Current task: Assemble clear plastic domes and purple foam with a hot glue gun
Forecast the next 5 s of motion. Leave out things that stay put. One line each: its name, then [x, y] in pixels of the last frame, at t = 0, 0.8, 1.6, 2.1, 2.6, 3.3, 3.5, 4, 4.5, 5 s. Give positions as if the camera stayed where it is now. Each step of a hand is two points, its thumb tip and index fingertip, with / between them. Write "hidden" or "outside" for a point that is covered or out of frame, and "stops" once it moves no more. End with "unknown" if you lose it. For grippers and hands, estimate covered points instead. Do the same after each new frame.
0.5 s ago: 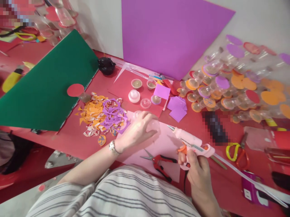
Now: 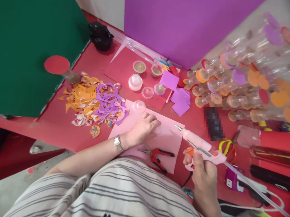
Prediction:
pink hot glue gun: [200, 146] [184, 146] [184, 145] [185, 143] [183, 142] [182, 141] [183, 141] [182, 141] [180, 139] [177, 138]
right hand: [194, 153]/[188, 163] [177, 154]/[181, 158] [177, 153]/[181, 154] [178, 153]/[184, 152] [178, 151]/[185, 153] [177, 150]/[186, 152] [178, 150]/[187, 151] [177, 150]/[187, 150] [176, 149]/[185, 149] [173, 147]/[184, 149]

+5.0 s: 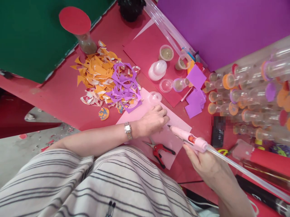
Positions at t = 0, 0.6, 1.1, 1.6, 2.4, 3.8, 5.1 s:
clear plastic dome: [166, 125] [166, 125] [167, 125] [167, 125] [177, 128] [177, 122] [182, 130]
pink hot glue gun: [188, 139] [187, 137] [186, 136] [188, 140] [243, 171] [202, 151] [189, 140]
left hand: [161, 127]/[163, 122] [164, 124]/[164, 124] [165, 123]/[164, 124] [164, 132]/[166, 122] [179, 135]/[181, 121] [175, 126]/[177, 115] [187, 146]/[188, 126]
right hand: [185, 146]/[191, 150] [183, 143]/[190, 148] [182, 143]/[190, 147] [184, 147]/[186, 149] [231, 173]/[222, 186] [193, 156]/[182, 158] [183, 144]/[178, 157]

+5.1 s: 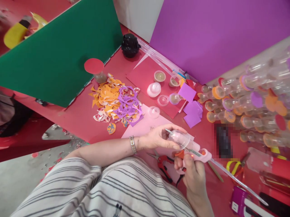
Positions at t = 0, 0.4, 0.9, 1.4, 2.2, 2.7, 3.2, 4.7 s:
clear plastic dome: [180, 139] [181, 138] [188, 134] [193, 136] [202, 126] [195, 129] stops
pink hot glue gun: [190, 149] [188, 146] [194, 144] [196, 144] [199, 135] [195, 135] [197, 136] [198, 138]
left hand: [184, 152]/[186, 135] [185, 150]/[185, 134] [184, 143]/[185, 132] [200, 146]/[195, 131] [203, 130]/[199, 122] [201, 141]/[194, 123] [199, 138]/[195, 122] [201, 143]/[198, 123]
right hand: [184, 152]/[183, 167] [185, 149]/[181, 164] [187, 149]/[181, 159] [190, 151]/[182, 158] [194, 140]/[186, 142] [193, 140]/[183, 149] [193, 140]/[184, 149] [196, 141]/[184, 154]

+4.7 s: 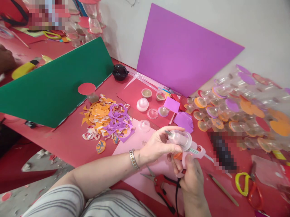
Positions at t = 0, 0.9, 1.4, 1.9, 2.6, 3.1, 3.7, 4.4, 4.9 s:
clear plastic dome: [181, 139] [172, 129] [166, 125] [166, 125] [182, 145] [186, 147] [183, 148] [183, 146] [190, 145]
pink hot glue gun: [189, 148] [194, 146] [208, 154] [205, 153] [208, 144] [213, 145] [210, 144] [210, 148] [222, 147]
left hand: [187, 151]/[184, 131] [182, 143]/[175, 120] [174, 132]/[171, 117] [169, 129]/[171, 117] [189, 159]/[188, 137] [181, 146]/[180, 144] [176, 143]/[173, 145] [174, 138]/[171, 139] [182, 149]/[185, 131]
right hand: [187, 151]/[180, 170] [197, 151]/[185, 159] [199, 158]/[190, 169] [194, 159]/[185, 168] [195, 148]/[191, 150] [191, 146]/[190, 145] [188, 145]/[185, 148] [188, 146]/[187, 148] [199, 147]/[196, 147]

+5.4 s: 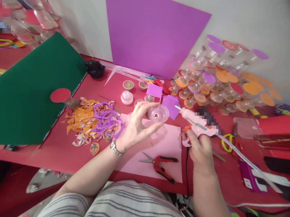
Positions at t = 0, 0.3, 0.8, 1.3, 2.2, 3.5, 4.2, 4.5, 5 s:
clear plastic dome: [158, 114] [161, 116] [163, 118] [159, 116] [156, 117] [159, 125] [157, 120] stops
pink hot glue gun: [197, 123] [180, 139] [179, 138] [174, 137] stops
red-handled snips: [159, 164] [159, 164] [159, 164] [159, 163] [177, 153] [178, 144] [176, 139] [178, 139] [183, 151]
left hand: [163, 124]/[159, 106] [166, 127]/[163, 109] [166, 127]/[165, 111] [166, 126]/[162, 109] [162, 126]/[161, 110] [165, 136]/[165, 122] [165, 128]/[161, 116] [164, 128]/[160, 114] [160, 118]/[160, 115]
right hand: [186, 129]/[183, 134] [178, 146]/[181, 152] [180, 146]/[183, 144] [162, 167]/[162, 153] [174, 159]/[173, 143] [177, 149]/[179, 135] [174, 145]/[179, 130] [175, 144]/[179, 131] [184, 156]/[177, 143]

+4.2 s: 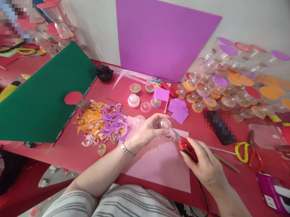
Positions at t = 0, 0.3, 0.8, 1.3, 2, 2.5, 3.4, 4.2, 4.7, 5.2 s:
clear plastic dome: [164, 124] [164, 122] [163, 124] [170, 135] [160, 117] [167, 125] [139, 101] [133, 98] stops
red-handled snips: [184, 145] [186, 145] [192, 158] [188, 173] [161, 159] stops
left hand: [173, 132]/[169, 119] [172, 133]/[168, 118] [168, 122]/[168, 119] [173, 141]/[174, 134] [167, 124]/[163, 109] [173, 134]/[172, 118] [142, 106]/[136, 94] [132, 101]/[131, 92] [133, 104]/[134, 95] [133, 106]/[132, 94]
right hand: [182, 150]/[187, 136] [183, 150]/[188, 136] [193, 163]/[186, 149] [186, 177]/[189, 163] [160, 163]/[161, 148] [163, 165]/[163, 153] [169, 165]/[164, 158] [170, 162]/[164, 158] [167, 166]/[162, 157] [166, 166]/[160, 157]

